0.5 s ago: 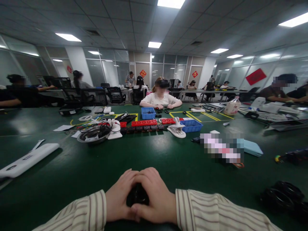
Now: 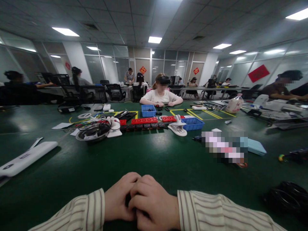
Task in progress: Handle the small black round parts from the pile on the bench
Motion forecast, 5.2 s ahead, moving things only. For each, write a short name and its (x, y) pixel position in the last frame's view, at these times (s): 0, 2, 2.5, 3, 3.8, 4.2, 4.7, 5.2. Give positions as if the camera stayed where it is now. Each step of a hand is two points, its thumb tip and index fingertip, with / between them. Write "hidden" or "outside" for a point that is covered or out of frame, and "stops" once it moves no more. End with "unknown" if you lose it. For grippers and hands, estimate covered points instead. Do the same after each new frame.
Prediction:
black round ring cap: hidden hidden hidden hidden (149, 195) (144, 200) stops
black round plastic part: (128, 201) (141, 198) (141, 198) (139, 200) (134, 203) (132, 203) (135, 207) hidden
right hand: (135, 216)/(131, 211) (91, 191)/(96, 180) (102, 182)/(108, 162) (96, 207)/(97, 176) (130, 207)/(137, 188) (127, 220)/(133, 190) (126, 215)/(132, 192) (128, 222)/(124, 210)

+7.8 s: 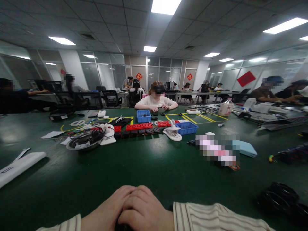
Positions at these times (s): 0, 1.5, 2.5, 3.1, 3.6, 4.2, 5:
black round ring cap: hidden hidden hidden (130, 219) (130, 218) (146, 174) (145, 178)
black round plastic part: hidden hidden hidden (126, 228) (123, 223) (132, 217) (87, 177)
left hand: outside/(144, 202) outside/(142, 215) outside/(140, 214) outside/(143, 202) outside/(140, 210) outside/(139, 211) (93, 183)/(92, 176)
right hand: outside/(118, 219) outside outside/(121, 228) outside/(129, 207) outside/(117, 208) (143, 180)/(145, 166) (140, 185)/(140, 174)

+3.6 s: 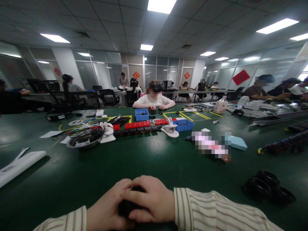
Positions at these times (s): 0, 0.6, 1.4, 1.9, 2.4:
black round ring cap: (132, 203) (146, 167) (144, 171) (143, 174) (143, 174)
black round plastic part: (125, 210) (133, 205) (90, 172) (55, 192) outside
left hand: (128, 224)/(140, 199) (132, 221)/(140, 199) (95, 177)/(94, 171) unknown
right hand: (126, 220)/(120, 195) (143, 173)/(144, 160) (140, 177)/(140, 167) (139, 181)/(138, 171) (139, 181)/(139, 169)

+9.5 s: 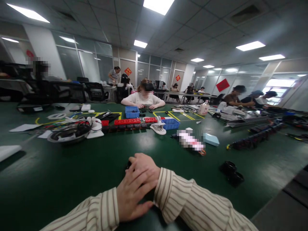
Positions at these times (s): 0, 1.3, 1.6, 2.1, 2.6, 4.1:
black round ring cap: hidden (127, 175) (127, 176) (127, 177) hidden (126, 184)
black round plastic part: (129, 167) (124, 178) (125, 178) (126, 179) (120, 180) (123, 184)
left hand: (147, 196)/(156, 182) (129, 189)/(131, 172) (128, 191)/(131, 179) (131, 190)/(131, 170) (129, 190)/(134, 179) (131, 198)/(134, 177)
right hand: (126, 170)/(130, 168) (117, 185)/(124, 171) (122, 190)/(121, 186) (117, 191)/(122, 169) (121, 198)/(123, 196) (116, 199)/(118, 177)

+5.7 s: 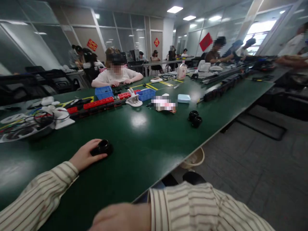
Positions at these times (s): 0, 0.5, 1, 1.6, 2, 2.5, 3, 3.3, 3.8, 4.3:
right hand: outside outside outside (101, 146)/(102, 130) (105, 146)/(101, 138) (96, 149)/(97, 141) (95, 151)/(104, 139) (99, 152)/(95, 145) (97, 154)/(97, 142) (94, 153)/(90, 138)

